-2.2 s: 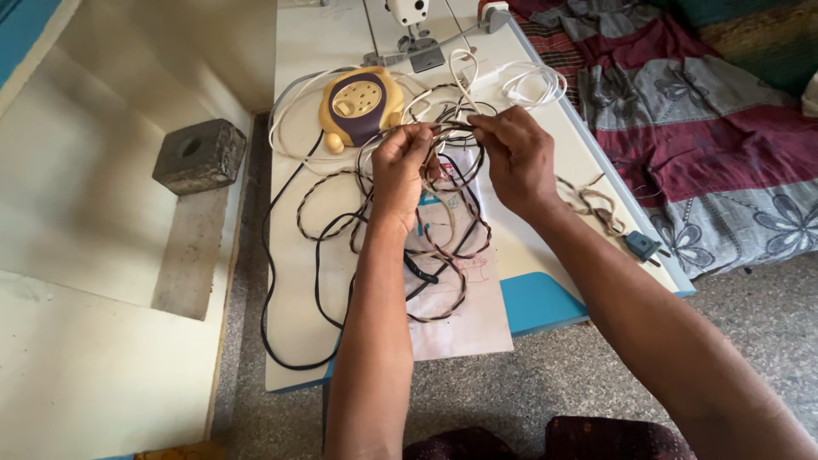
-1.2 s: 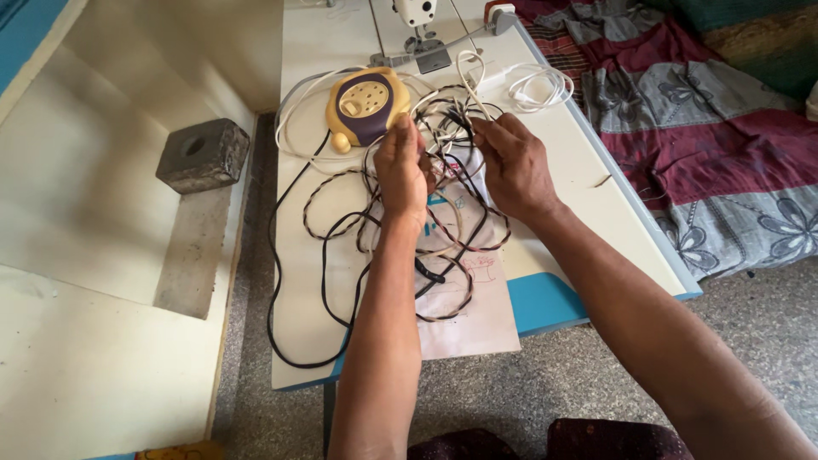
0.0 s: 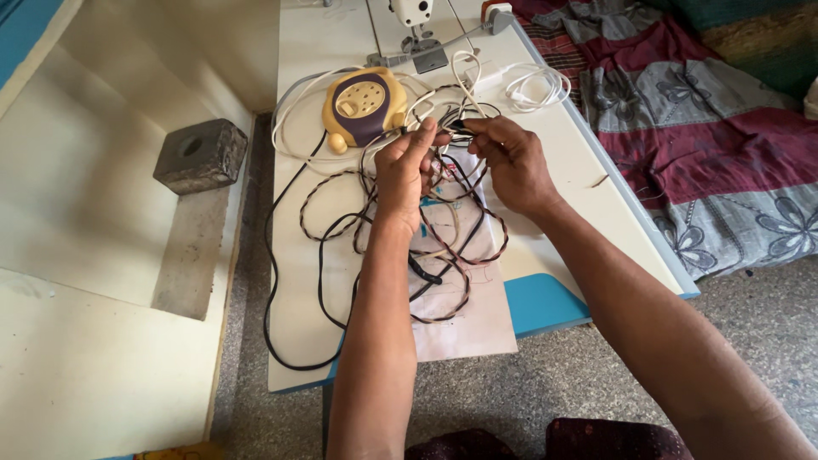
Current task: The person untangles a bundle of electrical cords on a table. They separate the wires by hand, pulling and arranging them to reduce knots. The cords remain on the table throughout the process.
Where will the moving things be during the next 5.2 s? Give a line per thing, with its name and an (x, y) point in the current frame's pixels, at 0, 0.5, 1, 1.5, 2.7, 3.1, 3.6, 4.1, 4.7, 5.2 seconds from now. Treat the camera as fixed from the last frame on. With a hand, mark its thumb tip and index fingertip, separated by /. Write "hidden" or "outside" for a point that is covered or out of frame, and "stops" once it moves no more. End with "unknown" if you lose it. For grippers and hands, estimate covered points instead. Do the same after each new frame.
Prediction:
twisted black and beige cord with blue plug: (454, 164) (454, 163) (457, 163) (459, 163) (478, 140) (468, 143) (462, 137) (458, 137) (463, 127) (466, 129)
left hand: (429, 124)/(445, 143) (437, 129)/(447, 135) (440, 140)/(450, 137) (447, 143)/(452, 141) (464, 144)/(473, 147) (417, 126)/(436, 147) (426, 136)/(446, 141) (429, 127)/(449, 138) (440, 134)/(452, 136) (443, 150)/(443, 138)
right hand: (483, 143)/(466, 126) (477, 134)/(467, 126) (481, 132)/(484, 128) (482, 131)/(486, 130) (527, 106)/(508, 119) (515, 113)/(496, 127) (493, 120)/(490, 132) (482, 117)/(488, 134) (498, 100)/(485, 110) (499, 100)/(489, 109)

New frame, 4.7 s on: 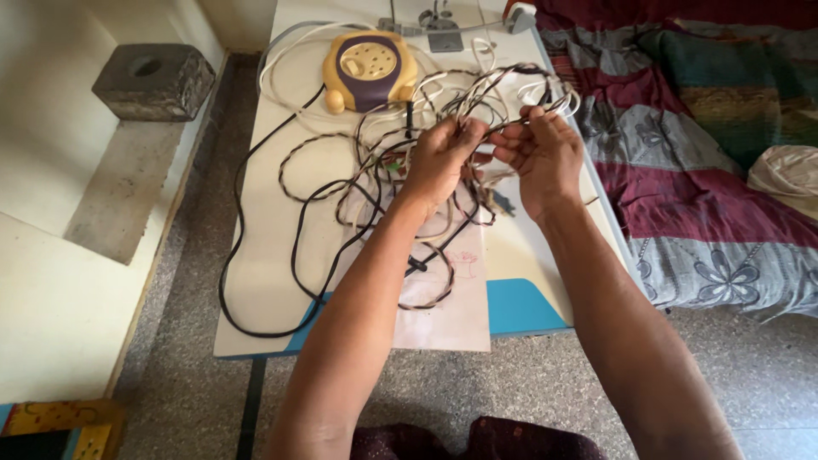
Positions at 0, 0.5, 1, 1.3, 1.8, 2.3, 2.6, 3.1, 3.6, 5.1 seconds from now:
twisted black and beige cord with blue plug: (498, 125) (500, 128) (482, 115) (485, 99) (483, 109) (477, 116) (483, 111) (461, 115) (470, 112) (470, 121)
left hand: (478, 126)/(483, 132) (473, 142)/(474, 131) (443, 110)/(455, 111) (445, 63)/(463, 73) (445, 75)/(452, 84) (458, 93)/(467, 111) (469, 100)/(470, 113) (419, 67)/(430, 102) (443, 85)/(452, 106) (454, 79)/(443, 90)
right hand: (540, 109)/(524, 115) (541, 108)/(528, 114) (536, 76)/(523, 78) (545, 54)/(529, 53) (526, 77)/(508, 78) (524, 80)/(511, 75) (526, 80)/(519, 80) (494, 110)/(499, 77) (516, 82)/(524, 66) (504, 88)/(515, 65)

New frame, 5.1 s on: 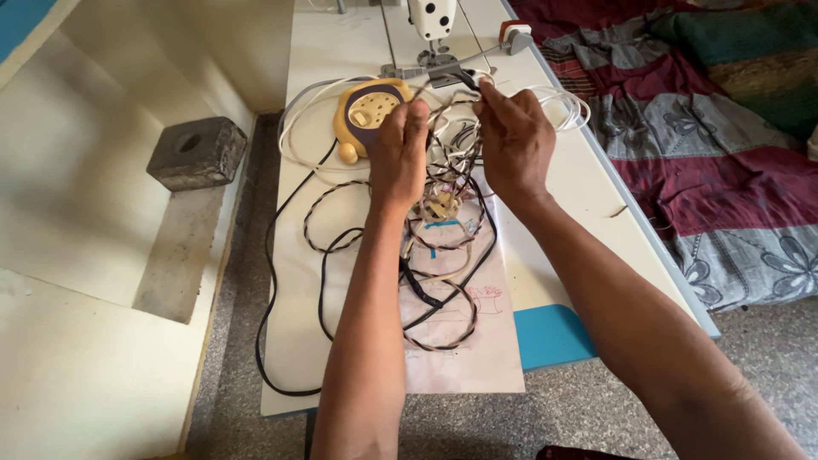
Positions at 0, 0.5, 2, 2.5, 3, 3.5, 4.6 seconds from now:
twisted black and beige cord with blue plug: (450, 143) (450, 154) (454, 155) (432, 152) (466, 143) (469, 133) (435, 135)
left hand: (423, 107)/(420, 117) (411, 122)/(420, 98) (440, 123)/(435, 115) (377, 107)/(386, 114) (449, 139)/(446, 147) (467, 146)/(462, 139) (398, 109)/(396, 116)
right hand: (479, 105)/(484, 80) (473, 125)/(475, 95) (468, 118)/(465, 107) (478, 106)/(450, 111) (526, 87)/(509, 100) (523, 94)/(508, 100) (501, 94)/(464, 112)

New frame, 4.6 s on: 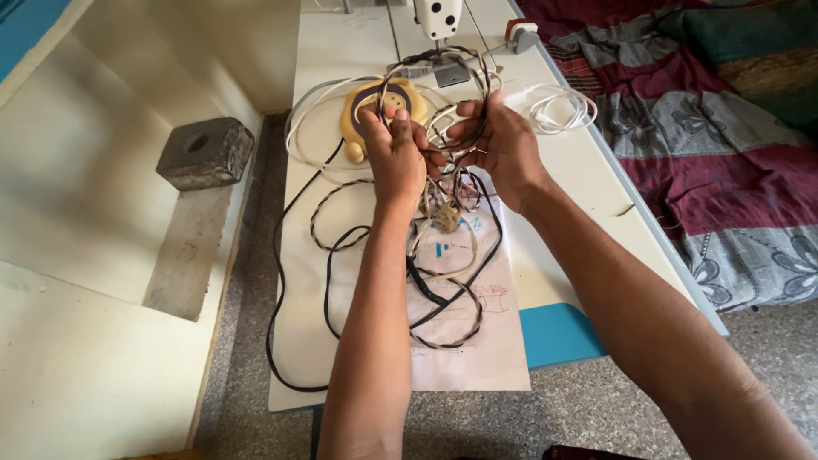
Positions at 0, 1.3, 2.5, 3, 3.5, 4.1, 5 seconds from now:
left hand: (400, 109)/(397, 116) (438, 122)/(397, 115) (423, 141)/(393, 122) (430, 139)/(405, 125) (443, 137)/(422, 123) (414, 116)/(393, 114) (407, 106)/(399, 106)
right hand: (503, 92)/(466, 111) (465, 125)/(466, 130) (474, 132)/(474, 113) (484, 122)/(490, 119) (470, 120)/(491, 109) (472, 121)/(464, 113) (467, 125)/(459, 115)

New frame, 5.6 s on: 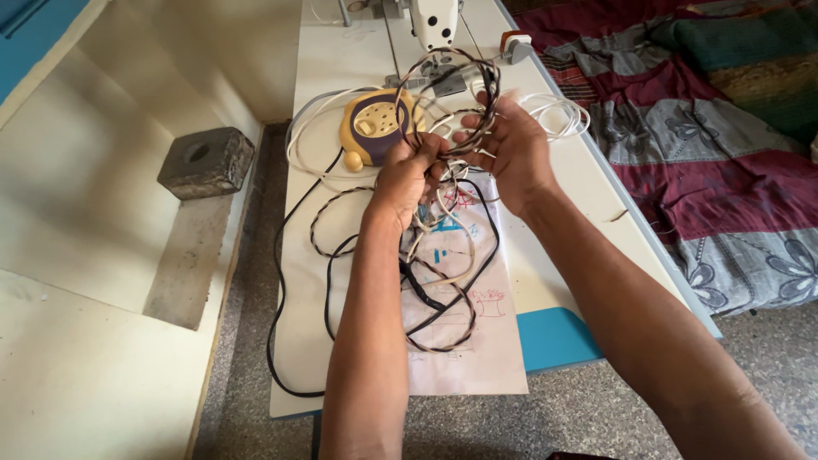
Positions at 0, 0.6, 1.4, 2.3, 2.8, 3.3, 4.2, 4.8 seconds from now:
twisted black and beige cord with blue plug: (450, 134) (453, 140) (447, 130) (449, 137) (443, 136) (437, 140) (440, 151) (457, 146)
left hand: (437, 137)/(444, 151) (434, 138)/(438, 146) (387, 117)/(413, 139) (425, 130)/(428, 138) (413, 121)/(425, 133) (355, 117)/(389, 155) (394, 130)/(406, 139) (438, 146)/(431, 137)
right hand: (503, 103)/(485, 106) (506, 108)/(501, 106) (487, 120)/(501, 122) (479, 118)/(481, 123) (460, 147)/(459, 128) (472, 143)/(466, 126) (489, 107)/(473, 109) (520, 93)/(503, 112)

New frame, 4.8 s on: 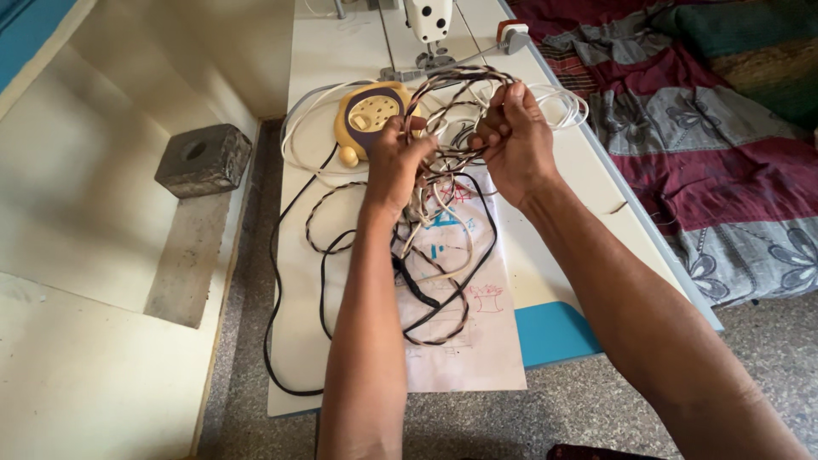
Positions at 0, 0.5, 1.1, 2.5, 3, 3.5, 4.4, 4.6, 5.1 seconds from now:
twisted black and beige cord with blue plug: (454, 141) (459, 142) (459, 141) (443, 148) (442, 148) (431, 143) (424, 146) (424, 144) (438, 158)
left hand: (434, 141)/(427, 131) (422, 169)/(411, 139) (421, 141)/(409, 114) (408, 137)/(393, 132) (409, 132)/(408, 121) (392, 130)/(346, 111) (371, 112)/(363, 111) (384, 115)/(376, 102) (422, 146)/(417, 89)
right hand: (517, 85)/(500, 104) (518, 85)/(499, 107) (518, 87)/(500, 109) (496, 98)/(479, 119) (495, 100)/(478, 120) (486, 109)/(469, 125) (478, 124)/(462, 137) (470, 125)/(484, 97) (447, 141)/(440, 105)

